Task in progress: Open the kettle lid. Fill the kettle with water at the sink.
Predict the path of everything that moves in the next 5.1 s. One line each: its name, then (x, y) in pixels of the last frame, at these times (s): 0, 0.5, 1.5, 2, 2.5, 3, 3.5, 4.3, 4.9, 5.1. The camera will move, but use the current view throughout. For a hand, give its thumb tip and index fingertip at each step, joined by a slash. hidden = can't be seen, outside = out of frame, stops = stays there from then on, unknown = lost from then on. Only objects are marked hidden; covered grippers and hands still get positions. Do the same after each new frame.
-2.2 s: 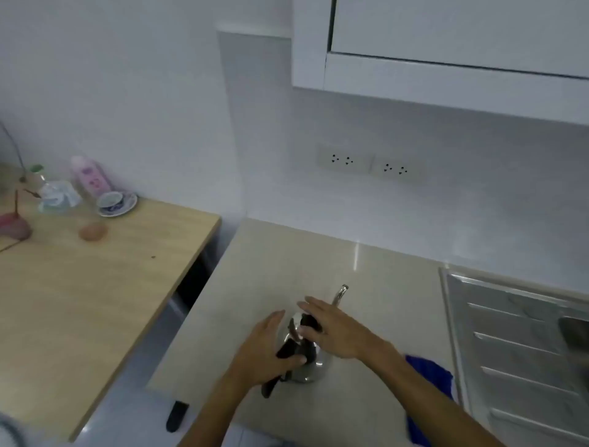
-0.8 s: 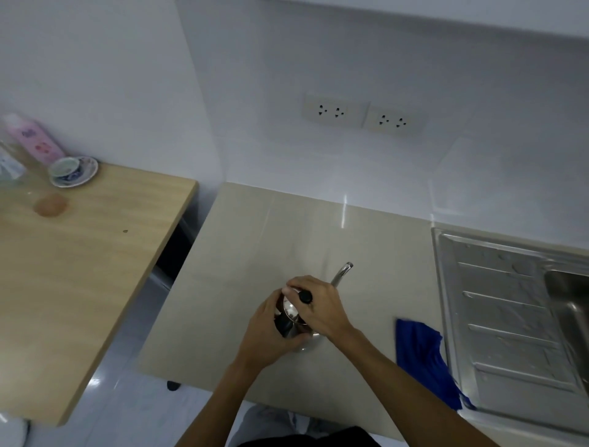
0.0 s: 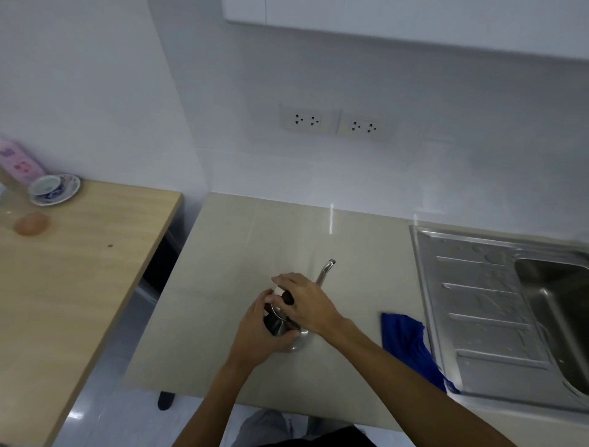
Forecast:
steel gooseneck kettle: (290, 324) (293, 317) (295, 316) (291, 317) (327, 314) (550, 405) outside outside outside outside
steel kettle lid with black knob: (286, 302) (350, 328) (344, 350) stops
left hand: (301, 330)/(281, 293) (300, 333)/(280, 292) (298, 325)/(280, 290) (268, 330)/(267, 347) (301, 328)/(290, 342) (530, 415)/(508, 427) outside outside outside outside
right hand: (269, 296)/(274, 278) (341, 314)/(343, 307) (337, 334)/(342, 330) (310, 290)/(305, 300) (349, 294)/(340, 301) (565, 372)/(549, 378) outside outside outside outside

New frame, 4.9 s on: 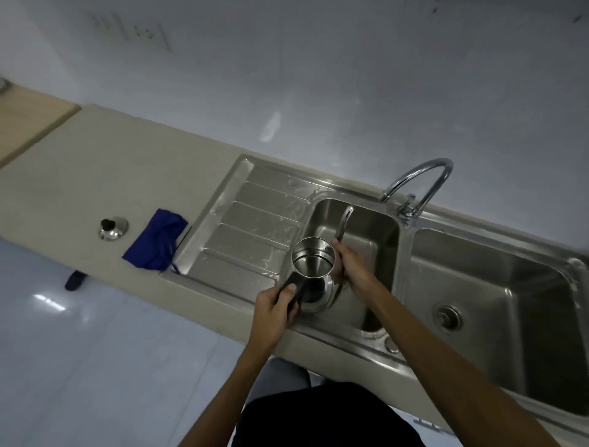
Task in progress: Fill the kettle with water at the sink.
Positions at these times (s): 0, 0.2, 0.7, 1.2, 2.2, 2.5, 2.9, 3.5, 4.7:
steel gooseneck kettle: (312, 275) (318, 274) (336, 249) (359, 224) (370, 219) (369, 219) (368, 219) (363, 225) (364, 222)
left hand: (290, 285)/(291, 311) (298, 287)/(302, 308) (324, 259)/(329, 278) (351, 231)/(355, 246) (364, 224)/(364, 242) (364, 223)/(363, 241) (362, 224)/(364, 239) stops
right hand: (333, 239)/(325, 252) (338, 238)/(329, 254) (392, 226)/(398, 214) (394, 226)/(407, 198) (397, 215)/(403, 189) (396, 214)/(402, 188) (396, 210)/(399, 192) (384, 222)/(368, 235) (382, 219)/(367, 231)

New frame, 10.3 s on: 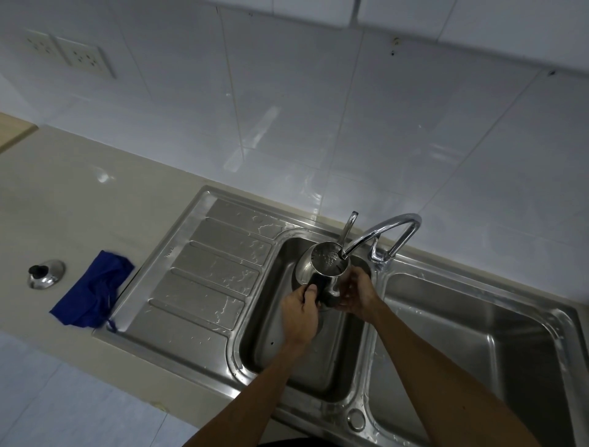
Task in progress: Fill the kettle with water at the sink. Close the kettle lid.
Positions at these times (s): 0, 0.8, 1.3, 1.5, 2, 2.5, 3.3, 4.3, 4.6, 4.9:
steel gooseneck kettle: (323, 273) (321, 275) (323, 280) (319, 288) (259, 317) (77, 310) outside outside outside outside
chrome faucet lever: (375, 244) (376, 244) (377, 248) (378, 252) (375, 256) (375, 256) hidden hidden hidden hidden
left hand: (312, 285)/(322, 298) (306, 291)/(313, 303) (307, 292)/(313, 307) (302, 299)/(308, 316) (241, 325)/(247, 349) (18, 319)/outside outside outside outside outside
right hand: (349, 268)/(336, 281) (358, 249)/(365, 239) (369, 255)/(375, 239) (371, 259)/(377, 245) (296, 280)/(290, 289) (127, 271)/(130, 274) outside/(1, 213) (24, 214)/(43, 212) (12, 272)/(35, 256) (13, 274)/(22, 263)

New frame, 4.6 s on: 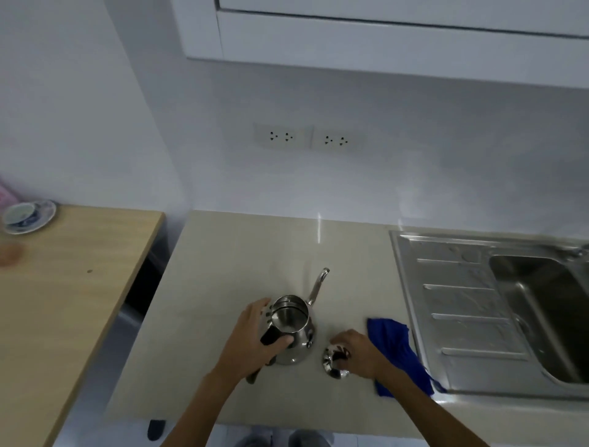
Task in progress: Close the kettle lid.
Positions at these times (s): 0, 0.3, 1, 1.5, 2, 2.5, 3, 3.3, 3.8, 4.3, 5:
steel gooseneck kettle: (290, 329) (290, 329) (288, 334) (290, 337) (290, 337) (289, 336) (290, 334) (289, 334) (259, 283) (240, 257) (247, 259)
steel kettle lid with black knob: (337, 360) (337, 359) (291, 303) (287, 311) (287, 312) (289, 311) (244, 234) stops
left hand: (290, 339)/(273, 302) (292, 344)/(285, 299) (291, 345)/(283, 298) (292, 345)/(276, 299) (293, 346)/(281, 300) (295, 345)/(276, 298) (282, 349)/(273, 319) (280, 346)/(276, 326) (239, 286)/(239, 272) (213, 249)/(215, 240) (223, 246)/(224, 234)
right hand: (335, 367)/(331, 344) (335, 369)/(331, 355) (285, 306)/(288, 290) (285, 313)/(287, 301) (283, 313)/(289, 304) (282, 319)/(284, 300) (312, 302)/(311, 304) (308, 305)/(306, 306) (288, 264)/(281, 265) (268, 244)/(265, 246) (273, 246)/(269, 252)

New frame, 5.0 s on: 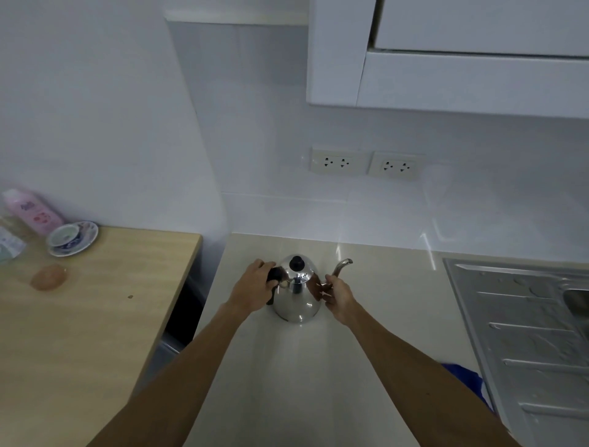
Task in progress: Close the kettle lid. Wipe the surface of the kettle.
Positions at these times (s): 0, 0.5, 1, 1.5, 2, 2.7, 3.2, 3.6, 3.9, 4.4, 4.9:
steel gooseneck kettle: (296, 293) (302, 295) (302, 295) (302, 295) (302, 295) (302, 295) (302, 295) (302, 295) (299, 297) (298, 313) (301, 309)
blue cloth: (467, 381) (467, 381) (467, 381) (467, 381) (467, 381) (485, 427) (462, 408) (456, 417) (411, 403) (313, 310) (309, 307)
left hand: (274, 280)/(273, 266) (313, 279)/(301, 252) (316, 292)/(303, 265) (321, 303)/(313, 277) (339, 322)/(324, 288) (337, 328)/(317, 290) (293, 308)/(289, 278) (279, 293)/(276, 263) (274, 289)/(278, 265) (302, 308)/(296, 289) (309, 276)/(303, 273)
right hand: (324, 279)/(319, 284) (367, 309)/(378, 300) (434, 364)/(441, 345) (446, 370)/(451, 352) (449, 378)/(452, 355) (467, 403)/(456, 371) (447, 415)/(447, 413) (456, 430)/(454, 399) (416, 376)/(408, 359) (326, 294)/(325, 283) (323, 286)/(319, 278)

